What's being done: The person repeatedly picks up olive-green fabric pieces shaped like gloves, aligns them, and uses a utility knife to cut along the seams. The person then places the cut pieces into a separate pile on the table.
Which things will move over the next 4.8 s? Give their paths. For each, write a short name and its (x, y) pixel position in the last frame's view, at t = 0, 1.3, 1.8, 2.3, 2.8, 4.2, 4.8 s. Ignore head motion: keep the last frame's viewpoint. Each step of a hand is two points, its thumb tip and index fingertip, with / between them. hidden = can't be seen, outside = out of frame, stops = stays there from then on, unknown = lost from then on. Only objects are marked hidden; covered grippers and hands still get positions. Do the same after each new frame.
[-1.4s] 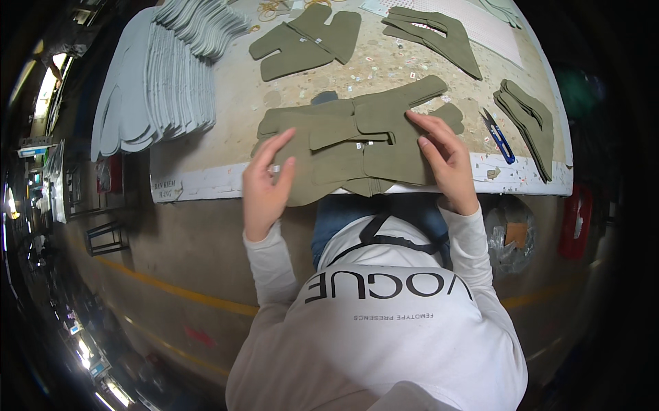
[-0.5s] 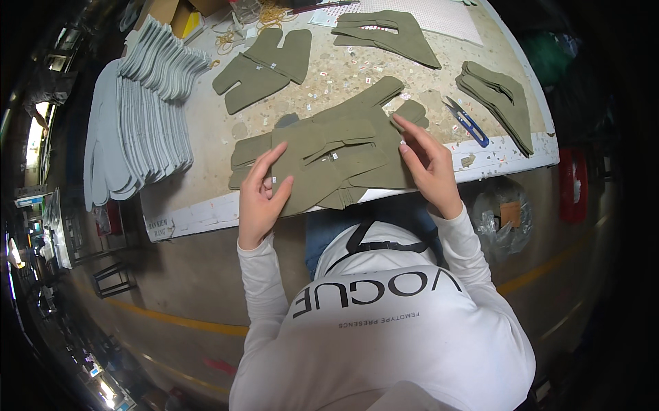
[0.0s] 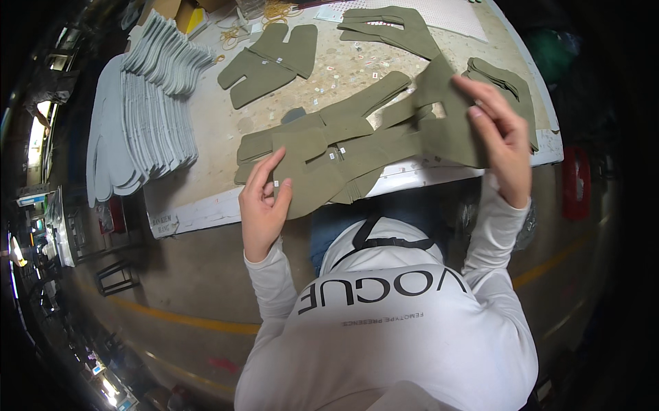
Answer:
olive-green layered fabric pieces: (307, 171) (361, 163) hidden hidden hidden hidden hidden
olive-green layered fabric pieces: (449, 118) (359, 126) (519, 99) (510, 98) (506, 91) stops
long forked olive-green fabric piece: hidden hidden (352, 143) (352, 143) (352, 143) (372, 140) (373, 137)
left hand: (288, 184)/(281, 149) (289, 151)/(313, 123) (299, 159)/(305, 145) (303, 160)/(309, 146) (299, 162)/(305, 148) (355, 148)/(344, 111) (357, 178)/(344, 137)
right hand: (470, 111)/(452, 82) (373, 146)/(350, 118) (530, 107)/(527, 86) (525, 110)/(526, 100) (489, 99)/(493, 81) (377, 183)/(378, 173) (455, 95)/(419, 73)

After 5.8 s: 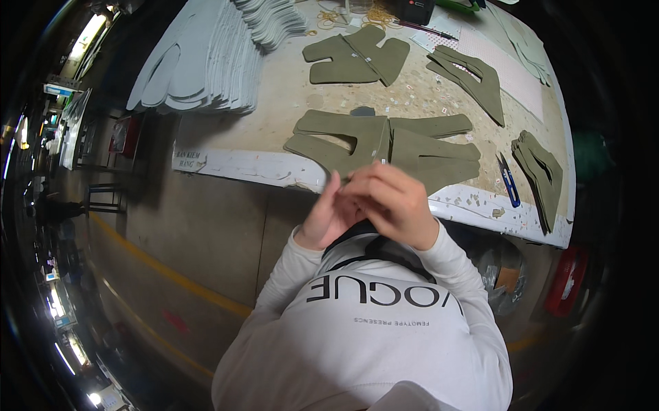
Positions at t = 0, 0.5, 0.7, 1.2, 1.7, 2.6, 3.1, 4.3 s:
long forked olive-green fabric piece: (418, 155) (418, 155) (418, 155) (416, 161) (417, 162) (411, 160) (411, 160) (439, 170)
long forked olive-green fabric piece: (357, 143) (359, 155) (359, 157) (360, 156) (362, 155) (354, 157) (354, 157) (319, 144)
short notched olive-green fabric piece: (342, 60) (342, 60) (342, 60) (342, 60) (342, 60) (339, 61) (341, 63) (366, 160)
short notched olive-green fabric piece: (379, 50) (379, 50) (379, 50) (379, 50) (379, 50) (377, 52) (377, 49) (410, 165)
left hand: (326, 166)/(368, 168) (298, 126)/(319, 110) (285, 134)/(292, 113) (362, 216)/(374, 205) (364, 208)/(375, 201) (325, 71)/(313, 61) (327, 61)/(328, 50) (349, 194)/(353, 167)
right hand: (362, 196)/(353, 191) (379, 218)/(372, 210) (375, 225)/(370, 217) (409, 217)/(403, 201) (413, 217)/(411, 205) (395, 50)/(398, 39) (387, 45)/(384, 26) (415, 207)/(422, 175)

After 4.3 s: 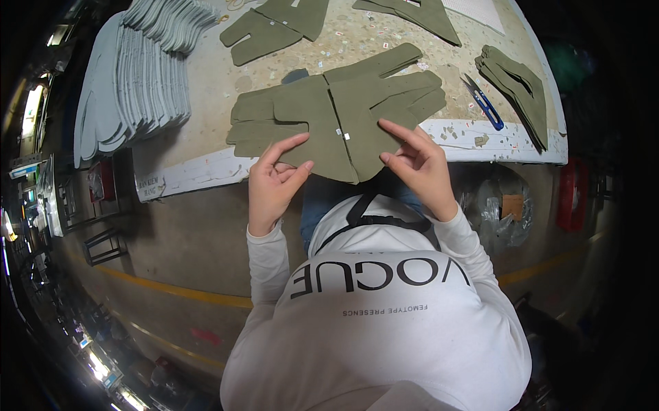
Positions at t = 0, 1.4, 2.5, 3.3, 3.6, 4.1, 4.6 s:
long forked olive-green fabric piece: (404, 111) (378, 128) (355, 141) (266, 127) (300, 131) (335, 123) (379, 144)
long forked olive-green fabric piece: (266, 125) (353, 107) (312, 133) (281, 176) (287, 179) (250, 175) (359, 138)
short notched olive-green fabric piece: (316, 125) (309, 133) (275, 142) (256, 186) (254, 166) (220, 178) (315, 123)
short notched olive-green fabric piece: (364, 115) hidden (380, 126) (315, 120) (335, 122) (383, 118) (399, 136)
left hand: (309, 167)/(304, 138) (296, 153)/(301, 111) (259, 164)/(255, 129) (245, 172)/(235, 146) (251, 169)/(243, 140) (207, 189)/(195, 145) (291, 143)/(288, 93)
right hand: (385, 158)/(382, 122) (398, 166)/(389, 146) (401, 137)/(386, 103) (362, 121)/(333, 76) (365, 119)/(343, 95) (418, 122)/(409, 97) (413, 144)/(406, 114)

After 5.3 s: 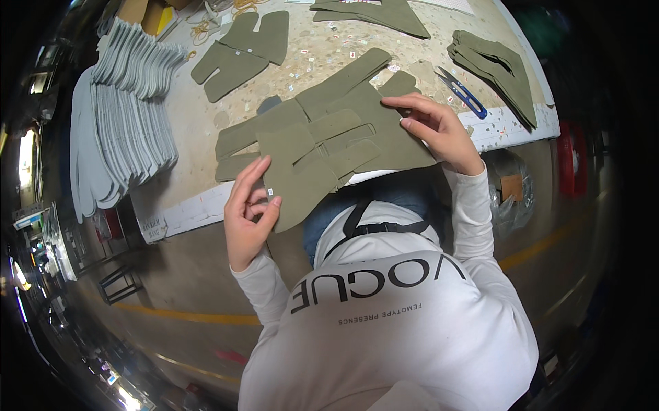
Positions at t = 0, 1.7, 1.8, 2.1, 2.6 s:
long forked olive-green fabric piece: (366, 139) (377, 129) (388, 125) (478, 51) (480, 64)
short notched olive-green fabric piece: (393, 134) (344, 97) (355, 85) (511, 60) (505, 72)
left hand: (275, 200)/(263, 159) (284, 167)/(283, 134) (282, 167)/(280, 134) (275, 169)/(273, 143) (271, 171)/(268, 148)
right hand: (405, 124)/(385, 106) (396, 120)/(365, 102) (412, 109)/(378, 90) (528, 65)/(519, 40) (522, 91)/(528, 77)

